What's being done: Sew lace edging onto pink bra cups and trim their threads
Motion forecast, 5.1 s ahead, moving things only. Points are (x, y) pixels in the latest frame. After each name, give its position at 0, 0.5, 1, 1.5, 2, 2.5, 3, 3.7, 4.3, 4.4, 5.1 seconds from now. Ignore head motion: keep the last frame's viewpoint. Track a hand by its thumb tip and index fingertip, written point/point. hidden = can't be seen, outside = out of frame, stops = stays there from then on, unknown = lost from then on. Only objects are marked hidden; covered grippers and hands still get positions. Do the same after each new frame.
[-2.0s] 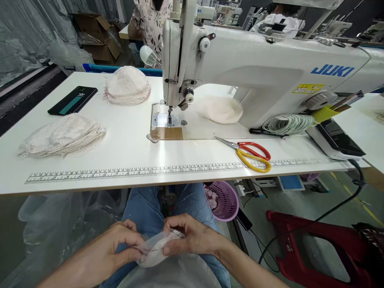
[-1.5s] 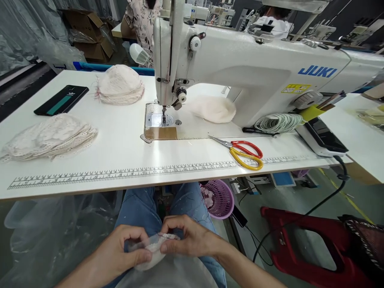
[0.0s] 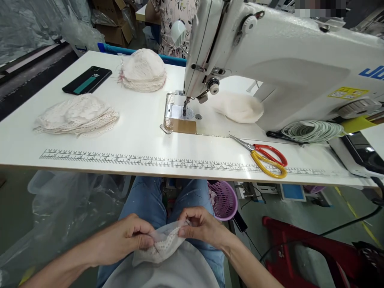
pale pink lace bra cup: (163, 244) (167, 239) (158, 232) (125, 141) (147, 75) (142, 69) stops
pale pink lace bra cup: hidden hidden hidden hidden hidden (85, 112) (79, 113) (81, 114) (42, 99) (41, 105) (122, 195)
left hand: (157, 240)/(163, 254) (153, 250)/(163, 252) (137, 241)/(144, 249) (84, 124)/(108, 130) (140, 65)/(139, 58) (93, 95)/(103, 93) (76, 106)/(78, 120) (70, 97)/(73, 111) (18, 76)/(49, 96) (13, 82)/(49, 102) (119, 175)/(126, 189)
right hand: (178, 234)/(179, 232) (175, 231)/(179, 229) (167, 231)/(171, 228) (117, 78)/(131, 96) (160, 56)/(164, 56) (127, 85)/(125, 85) (104, 112)/(106, 117) (100, 106)/(91, 100) (16, 76)/(63, 92) (13, 79)/(62, 97) (119, 198)/(134, 178)

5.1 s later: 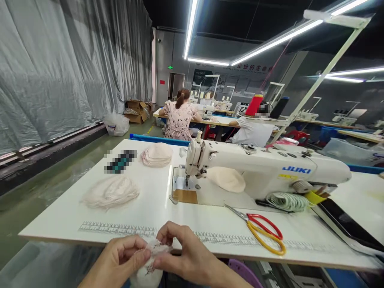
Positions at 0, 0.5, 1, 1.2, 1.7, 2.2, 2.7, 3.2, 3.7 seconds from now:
pale pink lace bra cup: (150, 266) outside outside outside outside outside outside outside outside
red and yellow scissors: (257, 226) (257, 226) (257, 226) (257, 226) (257, 226) (257, 226) (257, 226) (259, 234) outside
left hand: (154, 245)/(149, 261) (181, 286)/outside outside outside outside (195, 281)/outside (204, 280)/outside (207, 279)/outside (207, 285)/outside
right hand: (153, 266)/(160, 248) (181, 285)/outside (185, 282)/outside (184, 283)/outside (185, 286)/outside outside (255, 242)/(253, 247) (265, 234)/(261, 225) outside

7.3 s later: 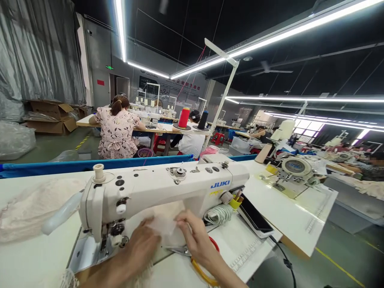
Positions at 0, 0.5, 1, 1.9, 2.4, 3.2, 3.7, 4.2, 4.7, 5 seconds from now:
sheer mesh cup lining: (165, 223) outside outside hidden outside hidden hidden hidden hidden outside
sheer mesh cup lining: hidden hidden hidden hidden hidden hidden hidden (162, 217) (197, 264) outside
left hand: (163, 244)/(169, 241) outside unknown
right hand: (180, 217)/(176, 225) outside outside outside outside outside/(130, 287) (191, 229)/(190, 229) (166, 213)/(165, 216) (200, 228)/(196, 238) outside/(178, 271)

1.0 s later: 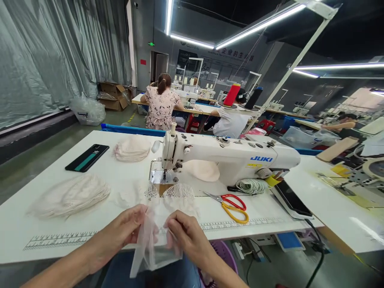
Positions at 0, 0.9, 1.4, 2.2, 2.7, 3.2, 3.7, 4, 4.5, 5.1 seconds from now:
sheer mesh cup lining: (153, 240) (147, 268) (146, 250) hidden hidden hidden hidden (134, 193) stops
sheer mesh cup lining: hidden hidden hidden hidden hidden (202, 175) (235, 197) (222, 216) (188, 257) (152, 262)
left hand: (152, 209)/(153, 222) (147, 257)/(153, 262) (146, 249)/(134, 255) unknown
right hand: (170, 219)/(167, 229) (163, 215)/(167, 227) (158, 217)/(160, 220) (187, 198)/(187, 198) (227, 187)/(226, 187) (206, 173)/(204, 175) (240, 180)/(235, 186) (221, 207)/(220, 197) (183, 237)/(178, 235) (158, 252)/(166, 252)

